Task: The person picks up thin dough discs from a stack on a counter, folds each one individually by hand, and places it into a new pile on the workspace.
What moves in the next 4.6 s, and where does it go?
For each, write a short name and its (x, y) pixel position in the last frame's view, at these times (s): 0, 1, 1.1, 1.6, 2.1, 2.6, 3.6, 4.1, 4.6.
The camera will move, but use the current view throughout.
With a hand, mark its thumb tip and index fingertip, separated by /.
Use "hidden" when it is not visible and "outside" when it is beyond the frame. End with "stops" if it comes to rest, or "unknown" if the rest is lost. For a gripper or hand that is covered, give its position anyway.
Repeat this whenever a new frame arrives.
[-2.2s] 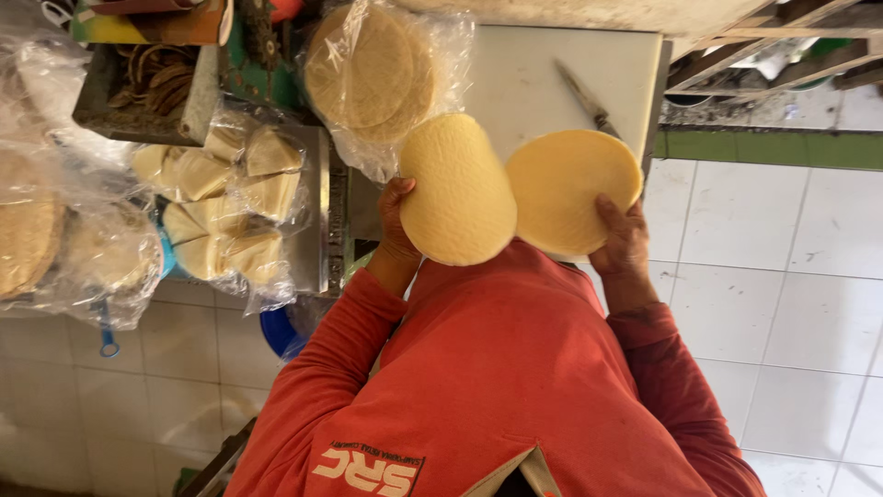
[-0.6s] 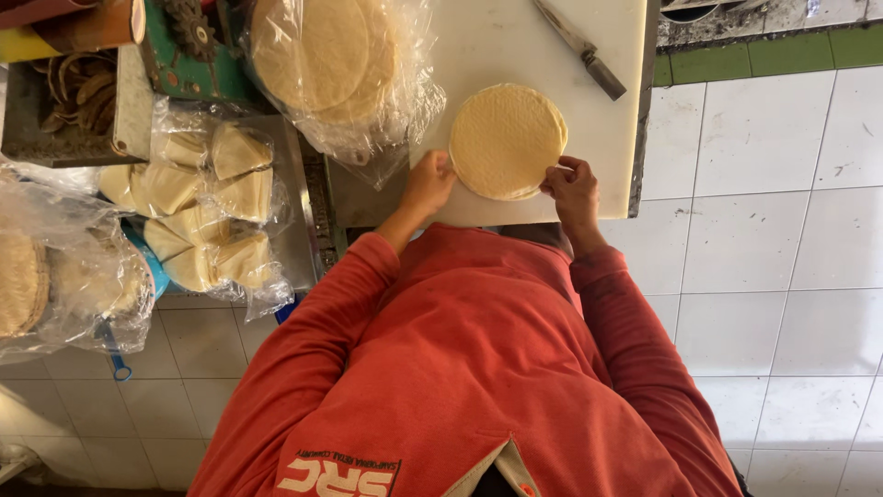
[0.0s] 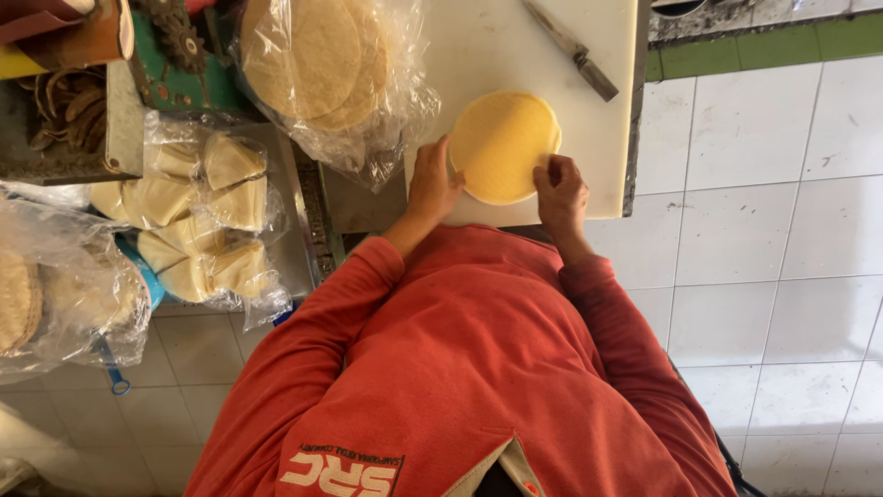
layered stack of dough discs: (504, 146) (552, 192) (538, 208) (548, 198) (542, 189) (523, 204) (505, 211) (496, 208) (497, 200)
left hand: (467, 171)/(447, 126) (540, 205)/(554, 140) (546, 208)/(556, 136) (541, 227)/(553, 145) (513, 211)/(535, 159) (502, 200)/(524, 144) (504, 230)/(514, 228) (512, 225)/(513, 219) (510, 226)/(509, 224)
right hand: (537, 168)/(545, 159) (567, 176)/(576, 133) (568, 179)/(579, 133) (573, 188)/(580, 139) (596, 167)/(589, 141) (594, 182)/(634, 169) (522, 227)/(519, 218) (524, 240)/(515, 227) (527, 224)/(523, 226)

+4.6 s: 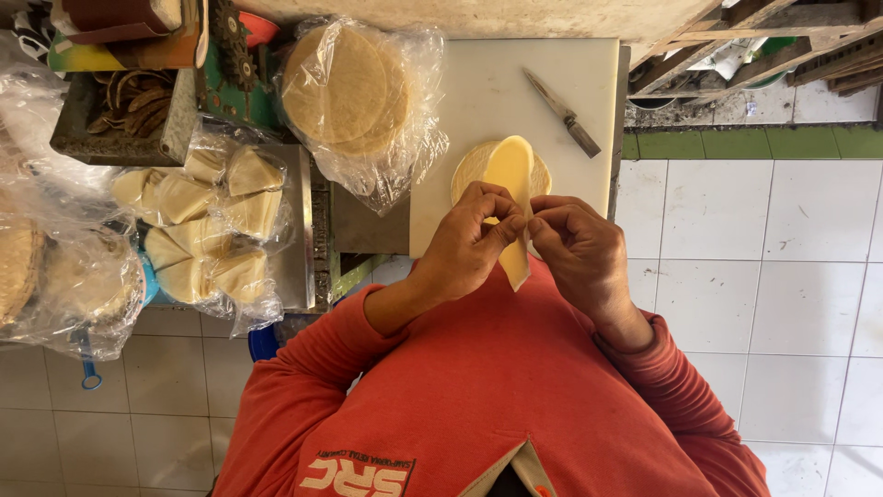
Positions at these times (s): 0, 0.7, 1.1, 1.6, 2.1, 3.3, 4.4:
layered stack of dough discs: (512, 200) (514, 199) (490, 187) (514, 199) (503, 194) (331, 257) (485, 213)
yellow stack of dough discs: (490, 174) (490, 174) (490, 174) (490, 174) hidden (496, 89) (481, 111)
left hand: (523, 220)/(520, 223) (513, 226)/(515, 228) (510, 216)/(505, 199) (505, 217)/(511, 210) (462, 191)/(468, 187) (292, 266)/(292, 249) (468, 191)/(473, 189)
right hand: (537, 221)/(532, 224) (534, 213)/(534, 210) (517, 223)/(532, 226) (521, 214)/(530, 192) (551, 184)/(542, 190) (522, 91)/(530, 85) (514, 181)/(511, 181)

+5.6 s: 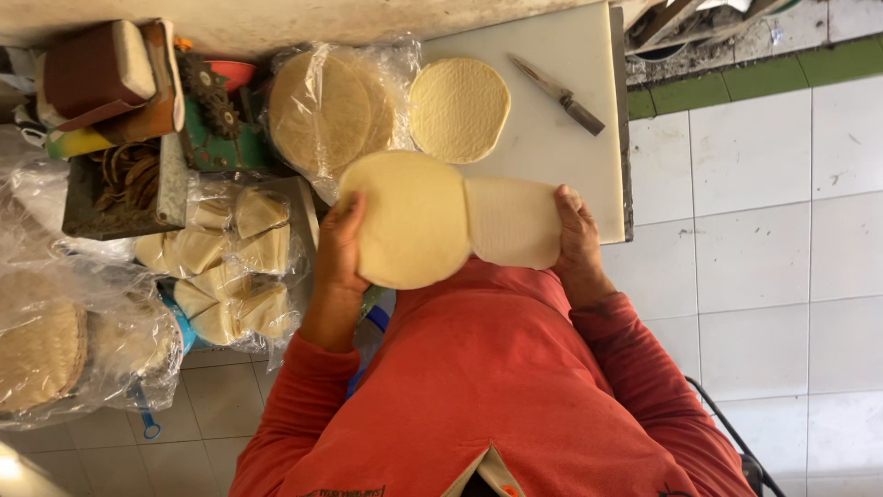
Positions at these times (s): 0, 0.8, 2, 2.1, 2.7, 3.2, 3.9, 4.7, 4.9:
layered stack of dough discs: (404, 220) (332, 232) (434, 215) (451, 209) (466, 203) (468, 206) (468, 207) (472, 207) (476, 208)
thin pale dough disc: (515, 221) (564, 188) stops
left hand: (357, 196)/(369, 185) (306, 218)/(313, 205) (411, 190)/(424, 189) (430, 184)/(447, 187) (464, 219)/(475, 212) (472, 223)/(481, 223) (480, 228)/(486, 229) stops
right hand: (566, 188)/(557, 193) (533, 212)/(533, 208) (514, 234)/(516, 206) (482, 242)/(481, 204) (483, 229)/(476, 198) (488, 232)/(475, 210) (481, 246)/(479, 228) (490, 237)/(485, 230) (490, 231)/(484, 227)

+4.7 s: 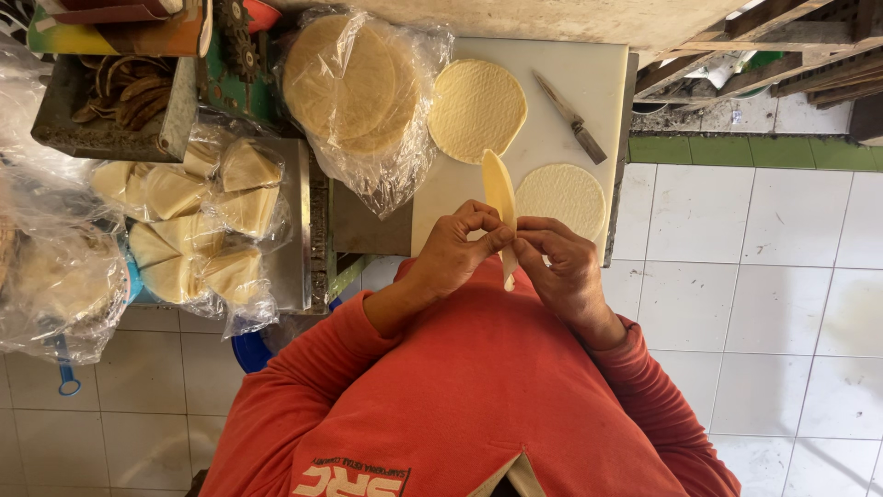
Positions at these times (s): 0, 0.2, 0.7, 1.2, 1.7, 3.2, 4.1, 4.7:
layered stack of dough discs: (502, 211) (507, 213) (507, 216) (506, 220) (514, 222) (530, 216) (485, 222) (346, 200)
thin pale dough disc: hidden hidden hidden hidden hidden hidden (565, 231) (634, 234)
left hand: (509, 236)/(513, 240) (510, 237)/(515, 237) (511, 241)/(515, 241) (507, 238)/(512, 243) (513, 246)/(504, 231) (526, 226)/(530, 220) (452, 183)/(463, 189) (336, 167)/(346, 157)
right hand: (516, 244)/(512, 236) (519, 238)/(511, 233) (527, 234)/(516, 231) (520, 246)/(512, 236) (515, 239)/(527, 237) (546, 231)/(551, 202) (594, 212)/(584, 213) (628, 225)/(628, 229)

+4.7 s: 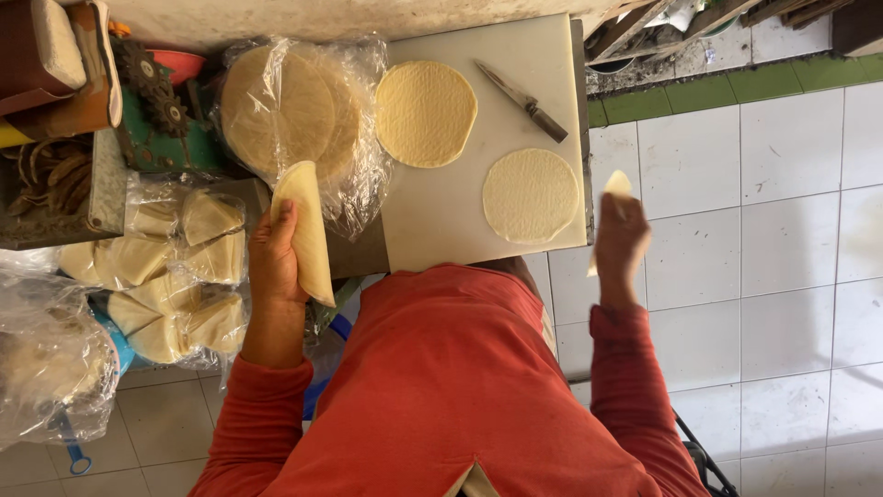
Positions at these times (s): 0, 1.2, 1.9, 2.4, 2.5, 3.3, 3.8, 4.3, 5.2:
layered stack of dough discs: (305, 232) (404, 226) (406, 222) (441, 207) (441, 213) (467, 235) (472, 228) (477, 222) (500, 223)
thin pale dough disc: (614, 207) (540, 193) stops
left hand: (286, 202)/(296, 188) (393, 211)/(401, 228) (436, 214)/(435, 212) (447, 228)/(460, 223) (450, 230)/(462, 225) (470, 247)/(471, 243) (473, 251)/(475, 245) (470, 231)/(473, 223) (475, 222)/(482, 219)
right hand: (608, 198)/(608, 202) (457, 224)/(458, 194) (461, 249)/(447, 218) (478, 237)/(470, 224) (477, 242)/(471, 225) (493, 229)/(492, 225) (493, 224)/(492, 219) (484, 235)/(490, 234) (534, 219)/(526, 220)

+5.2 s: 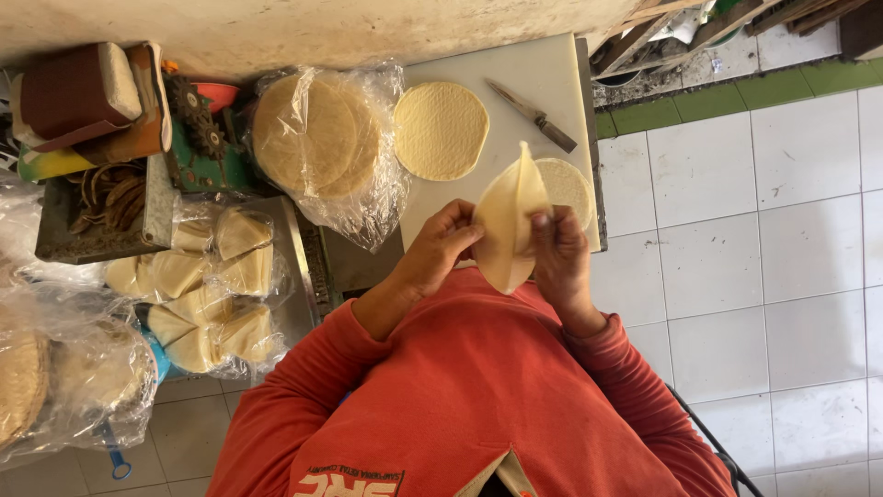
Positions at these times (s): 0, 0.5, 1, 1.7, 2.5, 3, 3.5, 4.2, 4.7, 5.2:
layered stack of dough discs: (505, 221) (516, 225) (440, 225) (352, 220) (358, 217) (368, 216) (367, 222) (365, 222) (365, 223) (389, 225)
thin pale dough disc: (528, 214) (538, 213) (528, 236) (543, 195) (535, 202) (536, 201) (537, 202) (536, 202) (531, 202) (525, 210)
left hand: (481, 220)/(488, 219) (511, 204)/(514, 207) (403, 186)/(413, 182) (322, 203)/(328, 193) (338, 200)/(343, 191) (350, 201)/(357, 192) (350, 207)/(360, 200) (348, 206)/(357, 199) (347, 210)/(352, 202) (374, 210)/(380, 201)
right hand: (536, 215)/(529, 217) (535, 209)/(530, 205) (574, 228)/(569, 219) (524, 204)/(525, 197) (504, 239)/(505, 217) (491, 237)/(499, 223) (488, 204)/(495, 209) (487, 203)/(495, 203) (567, 208)/(575, 209) (569, 219)/(575, 219)

